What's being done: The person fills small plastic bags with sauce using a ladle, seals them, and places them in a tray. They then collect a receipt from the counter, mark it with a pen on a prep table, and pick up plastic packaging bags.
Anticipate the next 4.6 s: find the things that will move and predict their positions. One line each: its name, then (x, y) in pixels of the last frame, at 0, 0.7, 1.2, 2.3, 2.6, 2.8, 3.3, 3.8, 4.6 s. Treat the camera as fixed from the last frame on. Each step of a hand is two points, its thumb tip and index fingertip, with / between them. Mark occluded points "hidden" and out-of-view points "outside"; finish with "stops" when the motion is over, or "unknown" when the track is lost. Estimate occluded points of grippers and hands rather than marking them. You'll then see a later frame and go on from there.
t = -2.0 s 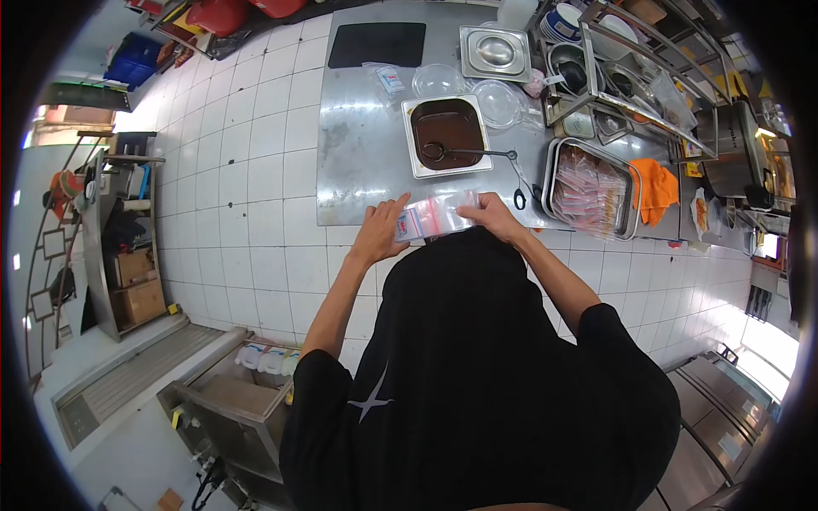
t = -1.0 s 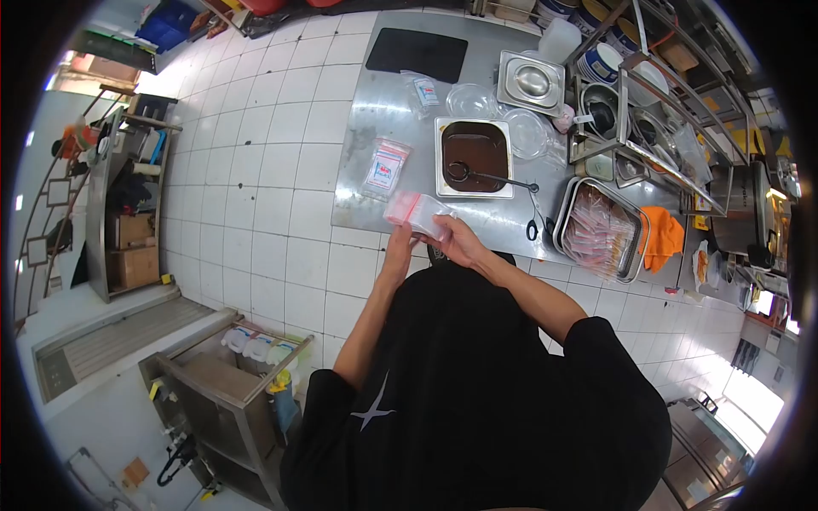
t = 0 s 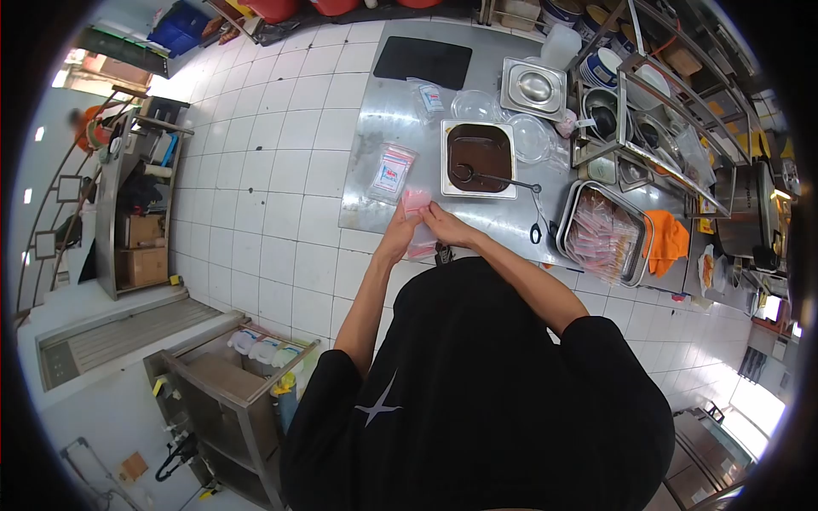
stack of clear zip bags: (417, 210) (421, 184) (415, 185) (422, 181) stops
small clear zip bag: hidden hidden (432, 207) (471, 218) (494, 220) (509, 237) (519, 244) (504, 237) (508, 215)
left hand: (421, 213)/(415, 191) (425, 215)/(404, 182) (406, 200)/(389, 182) (453, 211)/(453, 214) (482, 216)/(482, 216) (499, 224)/(496, 225) (529, 247)/(520, 249) (501, 237)/(489, 238) (511, 224)/(511, 192)
right hand: (420, 210)/(424, 203) (472, 245)/(471, 229) (445, 228)/(440, 203) (481, 212)/(480, 218) (516, 209)/(526, 202) (503, 248)/(516, 231) (528, 261)/(527, 261) (507, 242)/(514, 250) (525, 212)/(528, 207)

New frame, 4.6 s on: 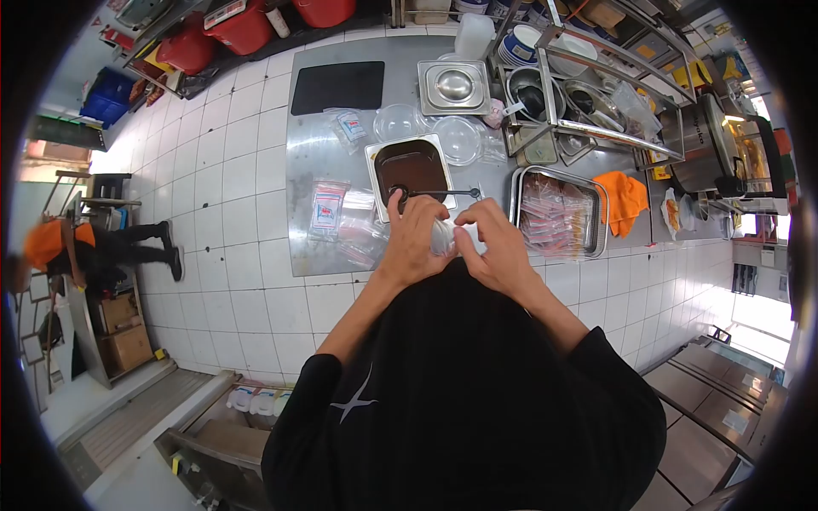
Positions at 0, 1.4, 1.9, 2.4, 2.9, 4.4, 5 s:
small clear zip bag: (446, 238) (447, 243) (438, 243) (370, 226) (350, 224) (420, 158) (414, 151)
black ladle: (433, 193) (433, 193) (433, 193) (424, 181) (435, 184) (485, 130) (491, 132)
left hand: (453, 242)/(444, 213) (439, 256)/(447, 236) (434, 245)/(433, 227) (384, 216)/(376, 210) (362, 212)/(354, 205) (437, 160)/(429, 138) (442, 149)/(430, 130)
right hand: (461, 234)/(463, 227) (424, 291)/(445, 271) (452, 247)/(452, 249) (452, 171)/(443, 174) (475, 167)/(461, 171) (574, 134)/(559, 136) (599, 154)/(571, 152)

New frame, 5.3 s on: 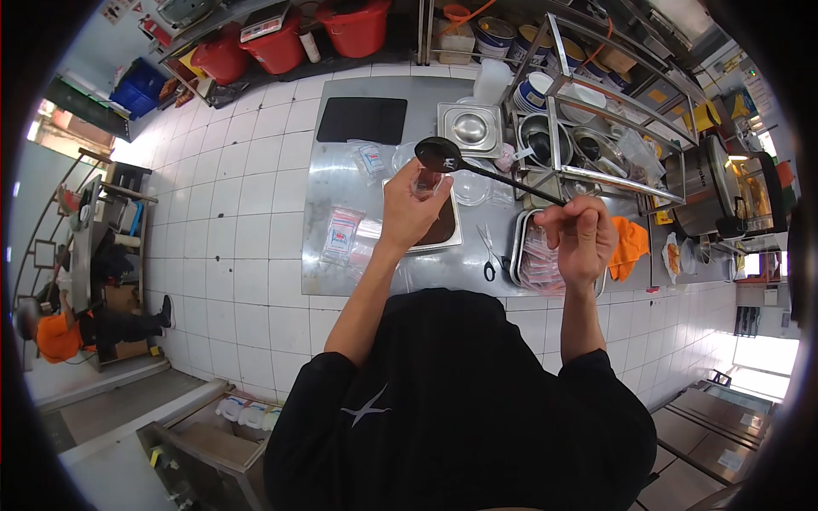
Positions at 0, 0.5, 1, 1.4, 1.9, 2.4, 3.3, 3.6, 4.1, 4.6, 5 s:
small clear zip bag: (426, 185) (421, 180) (424, 185) (423, 195) (378, 219) (448, 239) (469, 245) (478, 253) (493, 274) (521, 278) (599, 273)
black ladle: (492, 176) (480, 191) (486, 187) (481, 187) (454, 227) stops
left hand: (451, 181)/(444, 168) (447, 178)/(442, 167) (452, 183)/(445, 169) (441, 190)/(432, 184) (397, 232)/(395, 188) (449, 245)/(458, 202) (463, 249)/(461, 239) (473, 253)/(473, 247) (493, 274)/(494, 270) (516, 274)/(516, 272) (538, 280)/(548, 263)
right hand: (594, 215)/(567, 208) (569, 247)/(546, 238) (569, 229)/(546, 225) (552, 218)/(530, 212) (476, 223)/(481, 211) (463, 240)/(463, 237) (485, 255)/(490, 253) (490, 262)/(491, 258) (504, 284)/(506, 277) (532, 286)/(535, 284) (600, 270)/(597, 269)

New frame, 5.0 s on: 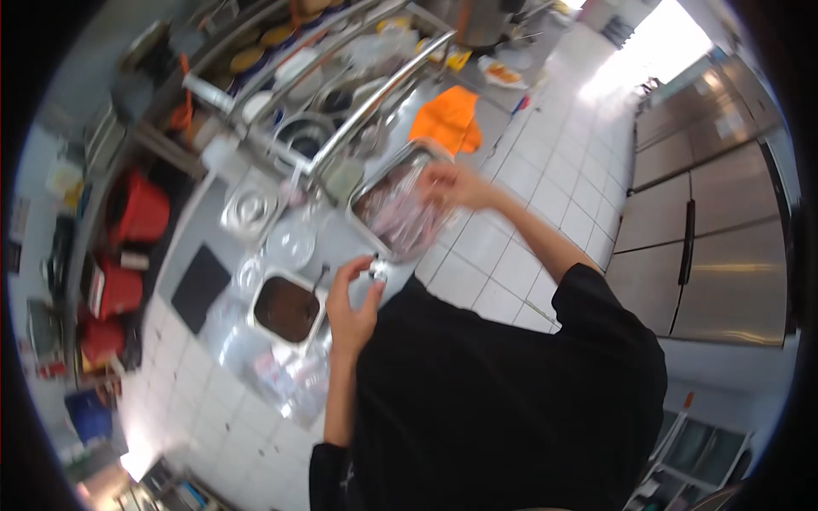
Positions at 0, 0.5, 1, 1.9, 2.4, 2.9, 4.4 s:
small clear zip bag: (429, 194) (456, 194) (453, 191) hidden hidden hidden hidden
small clear zip bag: hidden hidden (333, 359) (344, 356) (376, 359) (424, 372) (380, 387)
left hand: (378, 281)/(367, 261) (330, 371)/(325, 363) (351, 369)/(346, 357) (349, 366)/(346, 364) (378, 371)/(376, 369) (429, 372)/(422, 372) (382, 393)/(376, 391)
right hand: (426, 192)/(424, 193) (480, 189)/(471, 187) (479, 192)/(465, 188) (356, 359)/(338, 349) (382, 357)/(371, 343) (424, 370)/(427, 366) (378, 386)/(384, 383)

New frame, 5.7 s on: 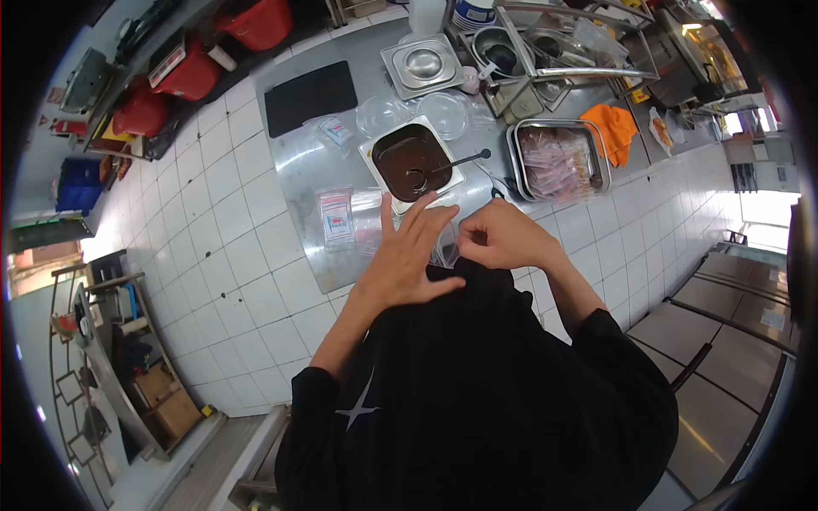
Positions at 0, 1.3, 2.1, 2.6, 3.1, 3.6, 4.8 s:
small clear zip bag: (447, 245) (441, 240) (346, 207) (348, 201) (380, 163) (387, 154) (403, 140)
black ladle: (447, 166) (447, 166) (436, 159) (440, 152) (471, 128) (481, 119) (481, 125)
left hand: (456, 262)/(454, 221) (435, 256)/(440, 237) (366, 206)/(352, 190) (367, 192)/(356, 181) (390, 165)/(383, 152) (390, 160)/(386, 141) (430, 133)/(418, 121)
right hand: (465, 246)/(478, 250) (416, 291)/(436, 276) (460, 144)/(449, 153) (478, 139)/(465, 146) (547, 125)/(530, 130) (572, 124)/(555, 127) (603, 150)/(569, 151)

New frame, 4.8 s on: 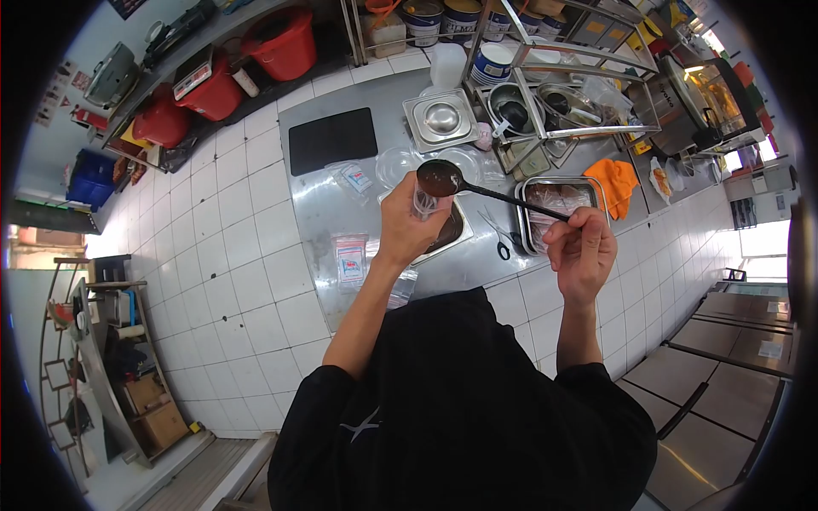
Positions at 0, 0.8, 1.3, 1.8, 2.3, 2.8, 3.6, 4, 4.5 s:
small clear zip bag: (426, 202) (415, 204) (420, 196) (406, 226) (444, 244) (521, 250) (625, 260) (629, 247) (635, 224)
black ladle: (496, 195) (480, 221) (493, 194) (481, 200) hidden hidden (495, 227) stops
left hand: (450, 198)/(440, 185) (444, 199)/(436, 180) (449, 193)/(438, 179) (429, 220)/(417, 209) (465, 241)/(433, 200) (511, 239)/(510, 232) (615, 252)/(617, 248) (619, 233)/(619, 232) (634, 224)/(634, 221)
right hand: (600, 221)/(570, 222) (579, 282)/(559, 265) (587, 238)/(561, 233) (549, 219)/(530, 218) (460, 267)/(472, 227) (535, 243)/(532, 239) (626, 257)/(627, 254) (642, 256)/(642, 253) (643, 225)/(638, 227)

